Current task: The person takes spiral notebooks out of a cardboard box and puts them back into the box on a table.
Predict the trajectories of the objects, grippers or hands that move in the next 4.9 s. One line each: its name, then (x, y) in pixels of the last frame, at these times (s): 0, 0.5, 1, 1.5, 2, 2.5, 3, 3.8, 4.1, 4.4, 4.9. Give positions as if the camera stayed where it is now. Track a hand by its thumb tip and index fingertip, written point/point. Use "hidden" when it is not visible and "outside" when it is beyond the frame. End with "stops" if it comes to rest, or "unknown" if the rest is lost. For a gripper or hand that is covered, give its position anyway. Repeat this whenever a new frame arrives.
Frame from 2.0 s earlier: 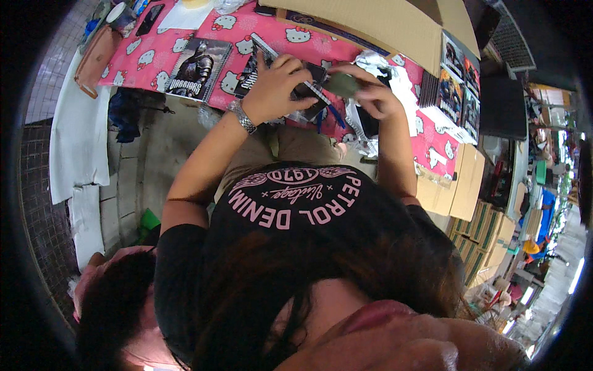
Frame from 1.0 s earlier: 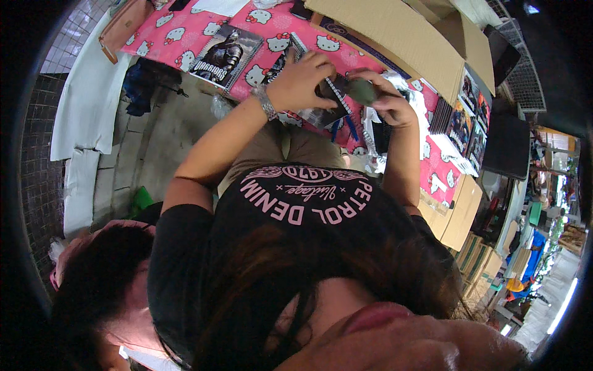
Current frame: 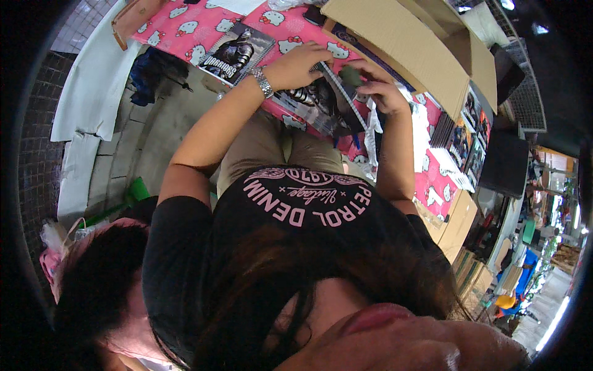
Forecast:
Warriors spiral notebook: (329, 95) (325, 87) (330, 71) (331, 72) (338, 73) (278, 48) (244, 53) (243, 51) (244, 50) (238, 50) (238, 50)
Warriors spiral notebook: (304, 108) (304, 108) (304, 108) (304, 108) (304, 108) (304, 108) (304, 108) (304, 108) (304, 108) (315, 93) (348, 91)
dark green rounded tool: (350, 76) (347, 68) (380, 102) (398, 125) (409, 140) stops
blue-handled pliers: (348, 140) (348, 140) (348, 140) (370, 127) (315, 85) (364, 117) (347, 134) stops
left hand: (320, 76)/(328, 65) (318, 66)/(321, 55) (314, 59)/(314, 53) (314, 61)/(313, 52) (308, 66)/(310, 57) (277, 19)/(276, 10) (246, 46)/(253, 28) (236, 59)/(230, 40) (241, 48)/(236, 32) (329, 78)/(332, 73) (331, 80)/(343, 74)
right hand: (363, 92)/(347, 67) (361, 82)/(341, 54) (383, 126)/(398, 114) (361, 129)/(372, 117) (318, 102)/(326, 73) (370, 111)/(368, 97) (382, 118)/(384, 115) (375, 115)/(388, 112) (378, 113)/(388, 110) (382, 109)/(386, 107) (378, 104)/(376, 95)

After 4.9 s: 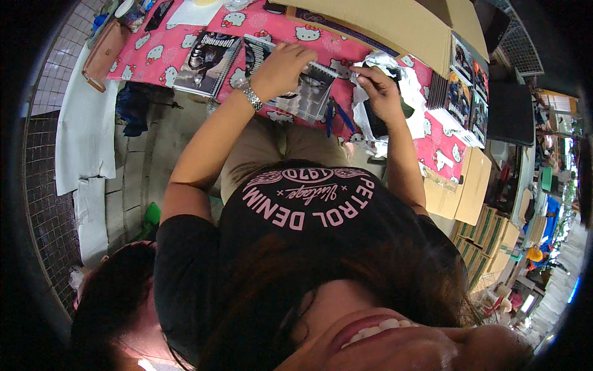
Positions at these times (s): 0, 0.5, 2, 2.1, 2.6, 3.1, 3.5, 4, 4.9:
Warriors spiral notebook: (295, 83) (295, 102) (280, 95) (274, 90) (267, 91) (256, 96) (258, 97) stops
dark green rounded tool: (407, 109) (407, 109) (343, 86) (350, 91) (330, 83) (342, 90) (327, 80) (305, 73) (302, 57)
left hand: (303, 68)/(314, 58) (319, 79)/(318, 67) (317, 92)/(316, 75) (316, 92)/(316, 75) (318, 95)/(314, 73) (321, 92)/(315, 67) (304, 82)/(299, 57) (305, 80)/(299, 55) (285, 63)/(281, 45)
right hand: (358, 80)/(353, 70) (346, 88)/(345, 76) (361, 90)/(342, 74) (360, 91)/(338, 76) (344, 89)/(328, 73) (383, 85)/(344, 68) (369, 74)/(336, 56) (336, 76)/(315, 60) (319, 60)/(298, 47)

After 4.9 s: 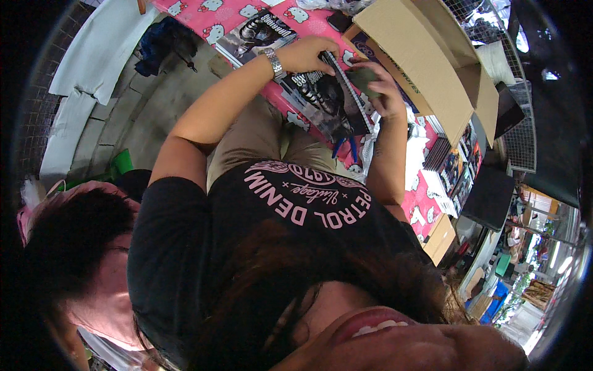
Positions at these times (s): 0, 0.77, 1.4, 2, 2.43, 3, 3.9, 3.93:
Warriors spiral notebook: (335, 95) (353, 85) (357, 84) (333, 61) (256, 37) (255, 39) (265, 39) (265, 39)
Warriors spiral notebook: (313, 109) (313, 109) (313, 109) (313, 109) (313, 109) (313, 109) (350, 99) (352, 101)
dark green rounded tool: (365, 80) (405, 150) stops
blue-handled pliers: (346, 147) (342, 141) (328, 88) (349, 106) (345, 139) stops
left hand: (332, 76)/(336, 59) (331, 65)/(330, 56) (321, 67)/(326, 58) (296, 42)/(298, 35) (220, 33)/(213, 31) (219, 40)/(212, 37) (356, 86)/(367, 84) (354, 87)/(366, 85)
right hand: (366, 88)/(351, 68) (338, 145)/(353, 134) (324, 105)/(337, 78) (346, 107)/(348, 90) (365, 128)/(373, 122) (378, 126)/(388, 126) (398, 116)/(403, 114) (396, 116)/(399, 112)

